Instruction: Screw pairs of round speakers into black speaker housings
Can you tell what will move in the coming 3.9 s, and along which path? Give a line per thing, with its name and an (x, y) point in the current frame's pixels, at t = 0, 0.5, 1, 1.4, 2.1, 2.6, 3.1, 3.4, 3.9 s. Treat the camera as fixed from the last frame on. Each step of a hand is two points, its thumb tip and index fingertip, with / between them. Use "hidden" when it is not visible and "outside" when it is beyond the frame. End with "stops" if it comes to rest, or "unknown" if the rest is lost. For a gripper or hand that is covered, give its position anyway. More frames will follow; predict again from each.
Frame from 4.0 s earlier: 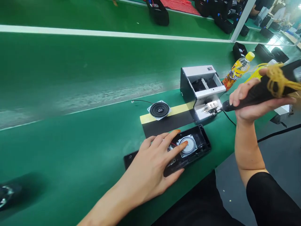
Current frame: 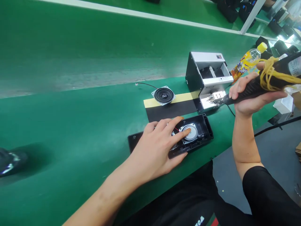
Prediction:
black electric screwdriver with yellow bands: (261, 85) (262, 77) (263, 79) (257, 83) (230, 119) (205, 152) (200, 161) (190, 177) (241, 135)
black speaker housing: (172, 139) (172, 139) (174, 139) (177, 138) (188, 133) (192, 129) (193, 130) (193, 130) (186, 136)
left hand: (183, 148)/(188, 132) (183, 148)/(188, 132) (184, 149)/(189, 132) (185, 151)/(189, 132) (180, 154)/(189, 130) (181, 155)/(190, 130) (180, 156)/(190, 130) (181, 157)/(191, 131) (179, 154)/(188, 131)
right hand: (287, 102)/(248, 72) (283, 86)/(242, 78) outside/(247, 74) (295, 84)/(244, 83) unknown

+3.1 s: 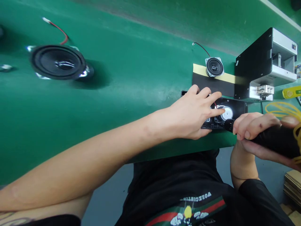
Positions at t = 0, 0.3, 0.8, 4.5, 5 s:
black electric screwdriver with yellow bands: (273, 136) (273, 144) outside hidden outside
round speaker with red wire: hidden hidden hidden (155, 9) (134, 48)
left hand: (207, 129)/(223, 110) (207, 130)/(223, 111) (206, 127)/(220, 111) (163, 17)/outside (142, 51)/(137, 39)
right hand: (261, 146)/(273, 126) (249, 152)/(278, 133) outside unknown

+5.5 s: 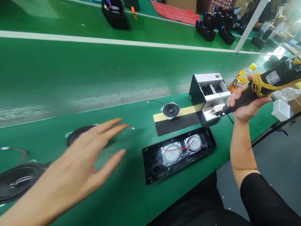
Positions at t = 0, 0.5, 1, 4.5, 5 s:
black electric screwdriver with yellow bands: (259, 89) (262, 136) (183, 180) hidden hidden
black speaker housing: (179, 154) (177, 155) (173, 157) hidden hidden
round speaker with red wire: (82, 136) (82, 136) (82, 136) (82, 136) (88, 144)
left hand: (119, 149)/(125, 124) (165, 173)/(170, 154) (170, 174)/(173, 155) unknown
right hand: (277, 95)/(239, 88) outside outside/(166, 194) unknown

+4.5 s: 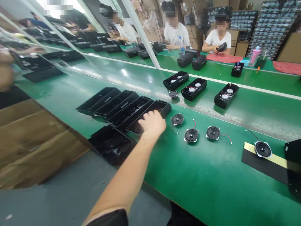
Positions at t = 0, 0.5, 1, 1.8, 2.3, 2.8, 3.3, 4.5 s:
black speaker housing: (153, 117) (155, 116) (208, 183) (232, 188) stops
round speaker with red wire: (213, 132) (214, 133) (220, 122) (285, 171) (296, 190) (277, 189) (261, 193) (243, 193)
round speaker with red wire: (191, 135) (191, 135) (191, 135) (194, 134) (199, 138) (199, 137) (206, 152) (225, 182)
left hand: (167, 117)/(161, 112) (160, 127)/(162, 123) (197, 199)/(202, 207) (201, 140)/(193, 126) (200, 128)/(204, 136) (204, 137)/(200, 132) (205, 157)/(209, 145) (222, 187)/(224, 182)

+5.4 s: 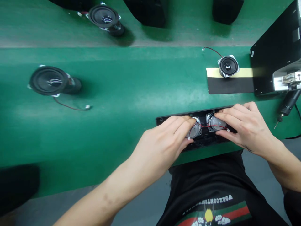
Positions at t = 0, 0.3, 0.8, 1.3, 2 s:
round speaker with red wire: (217, 122) (217, 123) (216, 123) (213, 124) (208, 127)
round speaker with red wire: (104, 17) (104, 17) (104, 17) (135, 18) (117, 91)
left hand: (189, 134)/(194, 125) (191, 134)/(194, 126) (189, 137)/(198, 121) (155, 41)/(133, 12) (131, 94)/(115, 76)
right hand: (216, 127)/(215, 117) (216, 128)/(215, 117) (215, 128)/(214, 117) (213, 130)/(212, 118) outside

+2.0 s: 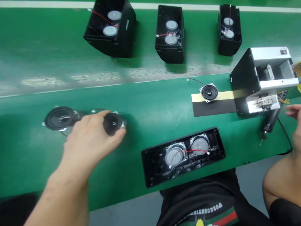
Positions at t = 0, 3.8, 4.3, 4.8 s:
black electric screwdriver with yellow bands: (271, 121) (276, 108) (258, 92) (255, 97)
black speaker housing: (183, 157) (200, 139) stops
round speaker with red wire: (200, 146) (211, 134) stops
round speaker with red wire: (113, 124) (202, 147) stops
left hand: (126, 123)/(115, 108) (209, 150)/(217, 136) stops
right hand: (300, 114)/(290, 107) outside/(252, 108) (242, 89)/(219, 95) (295, 111)/(233, 107)

